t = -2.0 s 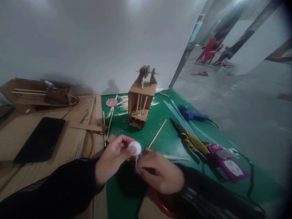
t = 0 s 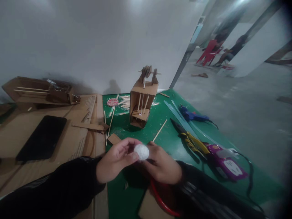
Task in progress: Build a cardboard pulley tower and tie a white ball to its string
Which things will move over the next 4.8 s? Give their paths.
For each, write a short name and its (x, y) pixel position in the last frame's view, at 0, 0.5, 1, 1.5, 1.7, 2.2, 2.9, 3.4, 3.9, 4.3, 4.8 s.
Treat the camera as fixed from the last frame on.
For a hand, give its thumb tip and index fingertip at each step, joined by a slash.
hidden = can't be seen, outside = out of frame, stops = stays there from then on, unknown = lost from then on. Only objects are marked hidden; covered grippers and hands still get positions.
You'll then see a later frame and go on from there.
ball of white string: (141, 152) (142, 163) (137, 148) (141, 155) (141, 158) (132, 142) (132, 143) (131, 137) (127, 135) (129, 139) (132, 143)
left hand: (140, 153)/(142, 145) (145, 165)/(141, 158) (137, 145)/(140, 140) (140, 150)/(145, 149) (143, 155)/(145, 151) (132, 138)/(135, 139) (130, 137)/(136, 136) (128, 134)/(132, 136) (124, 131)/(128, 133) (126, 134)/(131, 137) (128, 138)/(136, 142)
right hand: (140, 159)/(142, 166) (146, 148)/(148, 155) (141, 165)/(142, 172) (139, 151)/(144, 159) (142, 146)/(144, 153) (145, 147)/(147, 155) (142, 146)/(140, 145) (144, 147)/(151, 154) (153, 131)/(151, 137) (168, 121)/(170, 127) (141, 142)/(141, 151)

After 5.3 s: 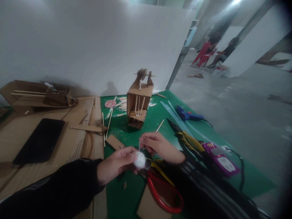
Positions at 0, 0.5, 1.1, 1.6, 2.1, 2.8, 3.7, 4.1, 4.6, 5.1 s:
ball of white string: (139, 160) (131, 142) (129, 138) (128, 137) (130, 141) (136, 153) (133, 149) (136, 155) (138, 155) (128, 140)
left hand: (139, 153)/(142, 156) (128, 138)/(135, 137) (124, 134)/(132, 137) (126, 135)/(131, 138) (126, 137)/(134, 140) (134, 148)/(138, 141) (136, 145)/(135, 144) (140, 158)/(136, 150) (140, 160)/(142, 144) (129, 139)/(131, 134)
right hand: (140, 138)/(142, 148) (142, 145)/(142, 153) (138, 153)/(133, 134) (140, 153)/(144, 160) (135, 159)/(139, 165) (144, 140)/(147, 146) (141, 169)/(143, 173) (139, 146)/(138, 149) (135, 141)/(134, 143) (132, 160)/(131, 161)

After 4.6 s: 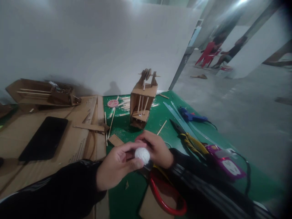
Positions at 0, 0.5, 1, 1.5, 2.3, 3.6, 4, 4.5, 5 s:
ball of white string: (142, 156) (131, 140) (139, 151) (141, 152) (136, 146) (135, 145) (134, 144) (132, 138) (132, 138)
left hand: (144, 161)/(145, 145) (132, 139)/(134, 134) (142, 153)/(141, 145) (142, 157)/(145, 143) (139, 148)/(137, 140) (137, 150)/(135, 138) (136, 148)/(137, 138) (130, 139)/(133, 130) (129, 138)/(134, 129)
right hand: (138, 141)/(137, 143) (135, 160)/(134, 161) (146, 143)/(141, 145) (139, 141)/(138, 145) (146, 153)/(143, 157) (142, 161)/(142, 166) (143, 161)/(142, 166) (144, 159)/(143, 164) (147, 148)/(145, 151)

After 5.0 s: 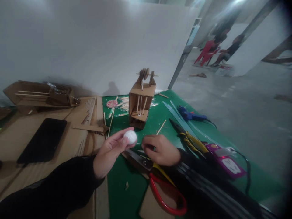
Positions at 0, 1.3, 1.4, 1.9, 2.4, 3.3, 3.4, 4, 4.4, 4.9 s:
ball of white string: (130, 138) (134, 144) (136, 147) (143, 163) (140, 157) (140, 156) (140, 156) (134, 146) (132, 143) (134, 142)
left hand: (128, 139)/(133, 129) (136, 145)/(137, 138) (138, 149)/(140, 141) (143, 169)/(139, 147) (140, 163)/(143, 149) (141, 161)/(139, 152) (141, 163)/(139, 151) (138, 152)/(137, 139) (135, 147)/(132, 138) (135, 145)/(136, 134)
right hand: (146, 148)/(144, 151) (151, 154)/(151, 160) (150, 156)/(149, 162) (141, 151)/(141, 151) (142, 149)/(142, 152) (146, 148)/(141, 150) (145, 146)/(140, 148) (139, 148)/(140, 153) (136, 162)/(133, 164) (143, 161)/(141, 165)

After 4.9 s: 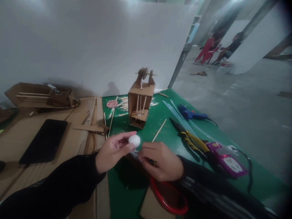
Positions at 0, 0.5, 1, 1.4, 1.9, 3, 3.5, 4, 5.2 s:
ball of white string: (134, 142) (138, 153) (135, 145) (132, 142) (135, 143) (134, 141) (141, 158) (137, 147) (141, 155)
left hand: (135, 145)/(136, 133) (139, 158)/(140, 145) (136, 151)/(138, 138) (134, 146)/(130, 135) (135, 146)/(137, 137) (134, 145)/(134, 136) (139, 165)/(140, 150) (136, 152)/(140, 140) (140, 162)/(143, 144)
right hand: (143, 160)/(141, 165) (145, 147)/(141, 149) (140, 147)/(140, 152) (137, 162)/(136, 165) (143, 159)/(140, 163) (147, 163)/(148, 168) (143, 149)/(139, 150) (141, 147)/(141, 152) (143, 143)/(140, 147)

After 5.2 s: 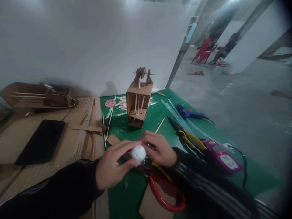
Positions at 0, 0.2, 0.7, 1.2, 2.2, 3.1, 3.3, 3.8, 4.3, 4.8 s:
ball of white string: (139, 153) (134, 145) (132, 144) (137, 153) (131, 143) (133, 141) (138, 150) (138, 150) (130, 140) (137, 151)
left hand: (138, 160)/(141, 143) (135, 152)/(135, 139) (134, 150)/(134, 139) (138, 160)/(139, 144) (133, 148)/(130, 137) (134, 145)/(134, 135) (138, 153)/(138, 143) (137, 156)/(140, 140) (131, 143)/(130, 133) (138, 158)/(137, 145)
right hand: (141, 142)/(139, 146) (139, 149)/(139, 154) (142, 156)/(140, 159) (146, 140)/(141, 143) (138, 154)/(137, 158) (140, 155)/(137, 158) (144, 146)/(137, 149) (139, 142)/(136, 145) (137, 157)/(135, 160) (145, 143)/(140, 146)

